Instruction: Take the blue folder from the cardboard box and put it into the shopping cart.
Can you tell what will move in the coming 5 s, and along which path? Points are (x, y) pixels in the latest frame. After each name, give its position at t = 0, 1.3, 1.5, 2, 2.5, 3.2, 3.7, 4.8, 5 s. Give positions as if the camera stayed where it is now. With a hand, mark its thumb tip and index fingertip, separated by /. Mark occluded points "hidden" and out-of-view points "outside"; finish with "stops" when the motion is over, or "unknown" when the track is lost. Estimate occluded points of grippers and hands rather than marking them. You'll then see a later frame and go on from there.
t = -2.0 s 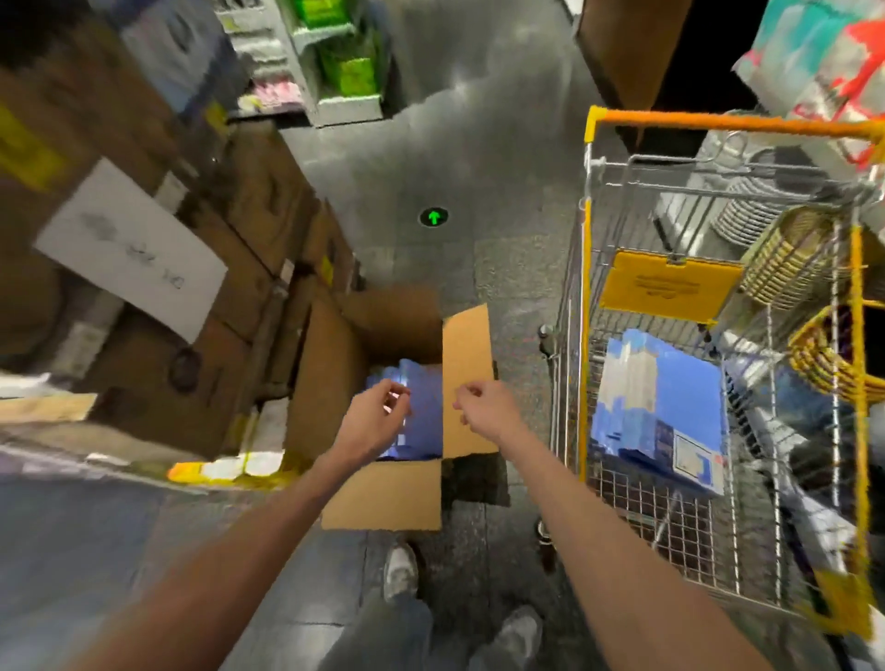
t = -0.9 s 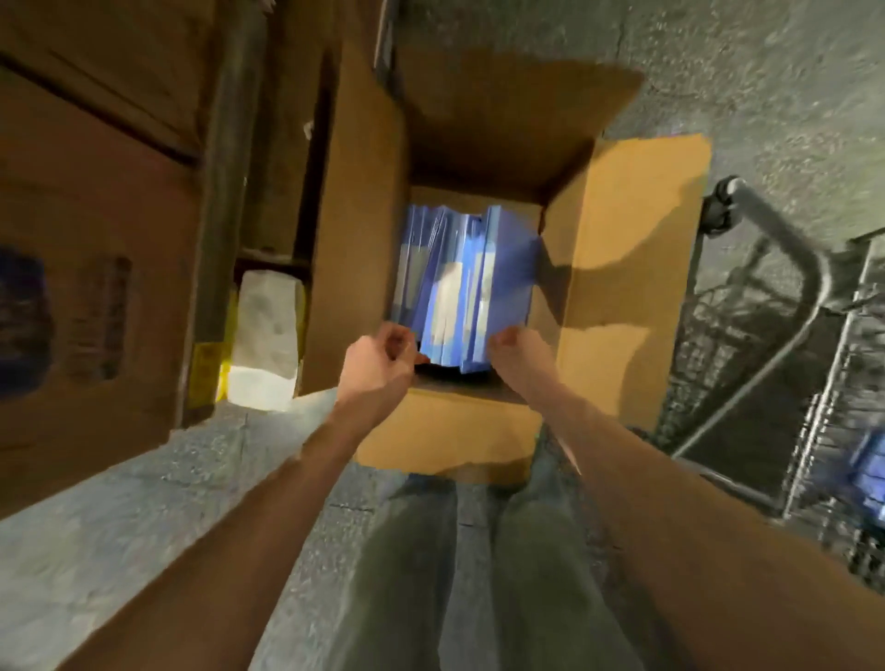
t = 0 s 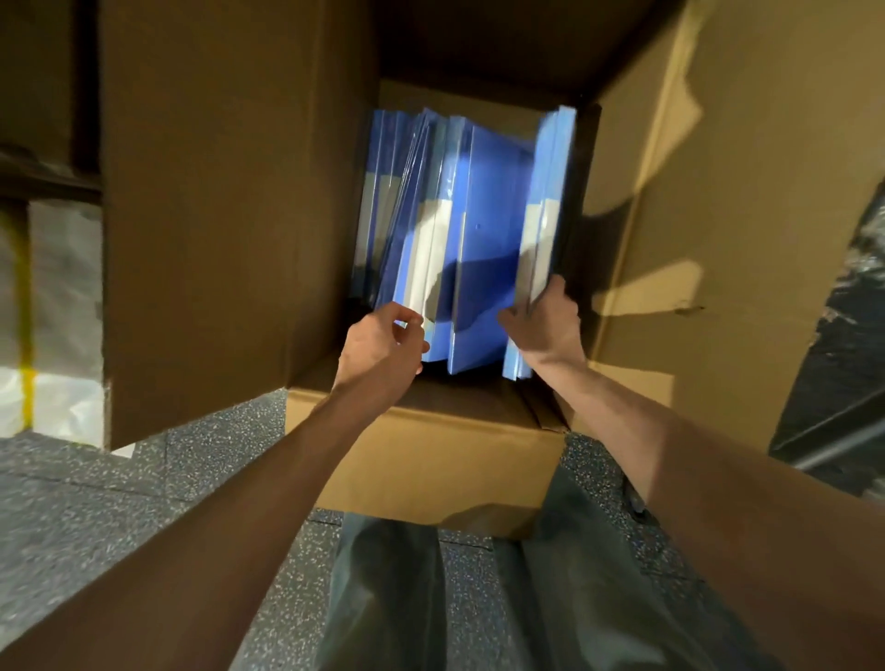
bunch of blue A4 folders: (539, 238) (807, 446) outside hidden hidden hidden outside outside outside

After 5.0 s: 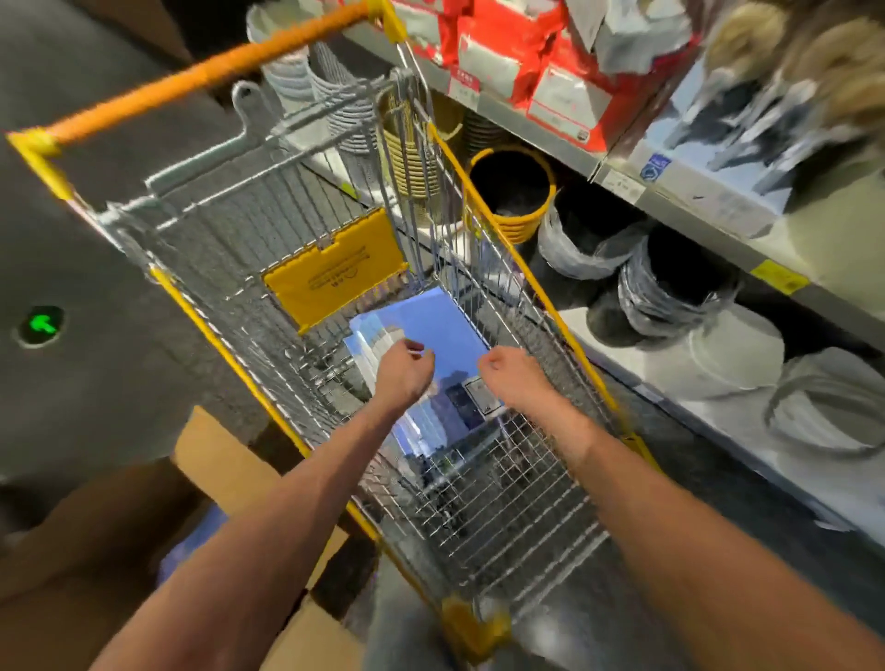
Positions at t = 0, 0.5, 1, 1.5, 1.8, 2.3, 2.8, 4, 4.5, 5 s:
bunch of blue A4 folders: (196, 542) (196, 542) (196, 542) (196, 542) (196, 542) (196, 542) (224, 572) (188, 565) (72, 641) outside
left hand: (429, 350)/(421, 352) (363, 568)/(369, 562) outside outside outside (180, 667)/(187, 662) (205, 651)/(211, 644) (152, 651)/(156, 640) outside outside
right hand: (483, 363)/(482, 378) (429, 550)/(438, 562) outside outside outside (204, 625)/(227, 606) (201, 624)/(232, 577) (202, 581)/(202, 567) (71, 654)/(68, 622) outside

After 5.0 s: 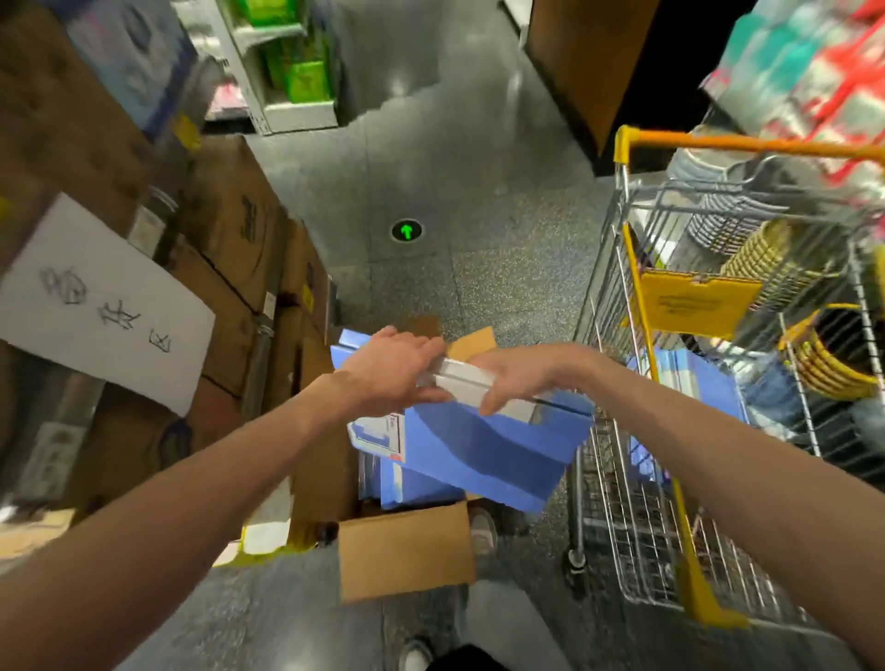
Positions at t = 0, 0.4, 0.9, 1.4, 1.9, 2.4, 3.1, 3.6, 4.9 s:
bunch of blue A4 folders: (463, 426) (452, 451) (625, 400) (785, 444) (738, 420) (711, 413) (707, 419) (710, 406) (710, 406)
left hand: (453, 391)/(439, 357) (463, 434)/(419, 412) (629, 375)/(575, 399) (837, 403)/(754, 420) (780, 367)/(724, 389) (742, 373)/(700, 386) (754, 393)/(726, 406) (794, 383)/(777, 390) (334, 457)/(335, 467)
right hand: (488, 411)/(477, 391) (536, 406)/(518, 352) (776, 465)/(825, 451) outside outside (834, 418)/(823, 426) (831, 420)/(820, 433) (844, 427)/(827, 441) (385, 448)/(389, 463)

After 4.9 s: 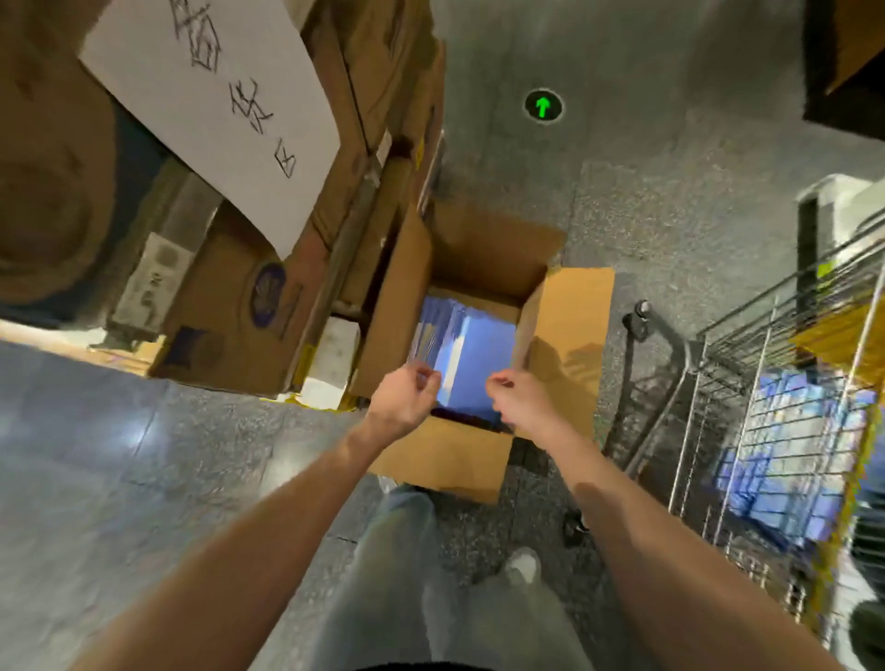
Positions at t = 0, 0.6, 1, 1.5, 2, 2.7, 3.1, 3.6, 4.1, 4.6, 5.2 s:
bunch of blue A4 folders: (478, 362) (478, 362) (478, 362) (483, 354) (498, 364) (510, 365) (534, 347) (602, 331) (645, 237) (847, 227) outside
left hand: (438, 374)/(433, 382) (453, 371)/(443, 364) (465, 386)/(450, 367) (473, 386)/(454, 365) (483, 387)/(479, 379) (463, 368)/(461, 363) (515, 333)/(536, 283) (605, 291)/(594, 247) (664, 193)/(583, 185) (786, 183)/(719, 236) outside
right hand: (493, 384)/(490, 400) (489, 367)/(491, 375) (493, 366)/(494, 373) (490, 357)/(497, 363) (486, 351)/(503, 352) (503, 362)/(515, 361) (527, 332)/(524, 329) (626, 311)/(640, 301) (765, 217)/outside outside/(880, 335) outside

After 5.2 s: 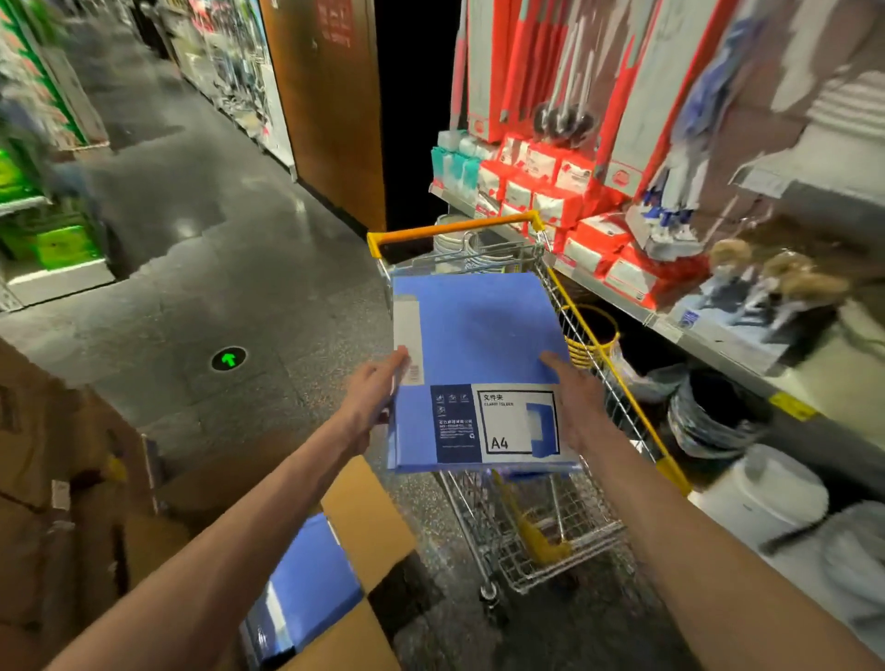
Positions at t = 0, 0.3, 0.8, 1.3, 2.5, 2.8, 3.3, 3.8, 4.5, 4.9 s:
bunch of blue A4 folders: (477, 371) (549, 422) (542, 406) (522, 396) (534, 409) (534, 409) (534, 409) (534, 409) hidden hidden
left hand: (404, 347)/(409, 375) (508, 361)/(500, 383) (527, 348)/(506, 364) (516, 358)/(503, 368) (552, 369)/(541, 381) (522, 399)/(516, 412) (354, 513)/(354, 525) (213, 560)/(215, 573) (268, 585)/(262, 592) (296, 596)/(280, 606)
right hand: (537, 359)/(538, 365) (620, 405)/(615, 414) (611, 396)/(613, 408) (578, 384)/(576, 396) (593, 386)/(588, 397) (557, 398)/(556, 412) (383, 490)/(382, 500) (260, 535)/(263, 546) (303, 558)/(314, 574) (317, 563)/(317, 574)

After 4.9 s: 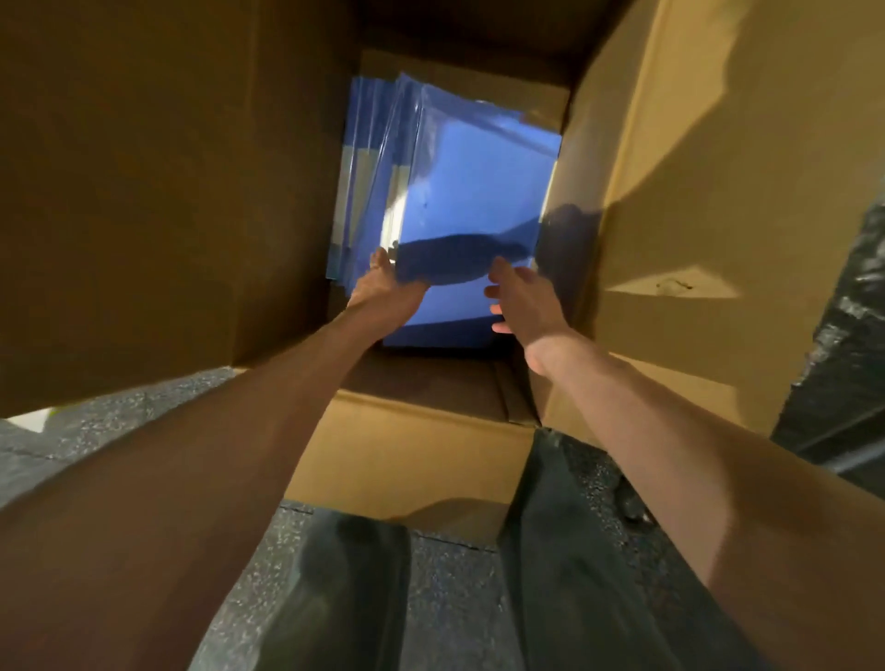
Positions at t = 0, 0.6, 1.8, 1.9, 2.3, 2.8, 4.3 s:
bunch of blue A4 folders: (470, 221) (492, 230) (530, 237) (534, 239) (546, 243) (565, 227) hidden
left hand: (426, 270)/(394, 250) (452, 297)/(444, 263) (459, 265)/(484, 261) (468, 275)/(488, 265) (420, 303)/(441, 281) (342, 82)/outside unknown
right hand: (496, 260)/(484, 283) (478, 216)/(483, 235) (487, 216)/(543, 224) (493, 227)/(545, 227) (524, 241)/(548, 244) (615, 138)/(611, 149) unknown

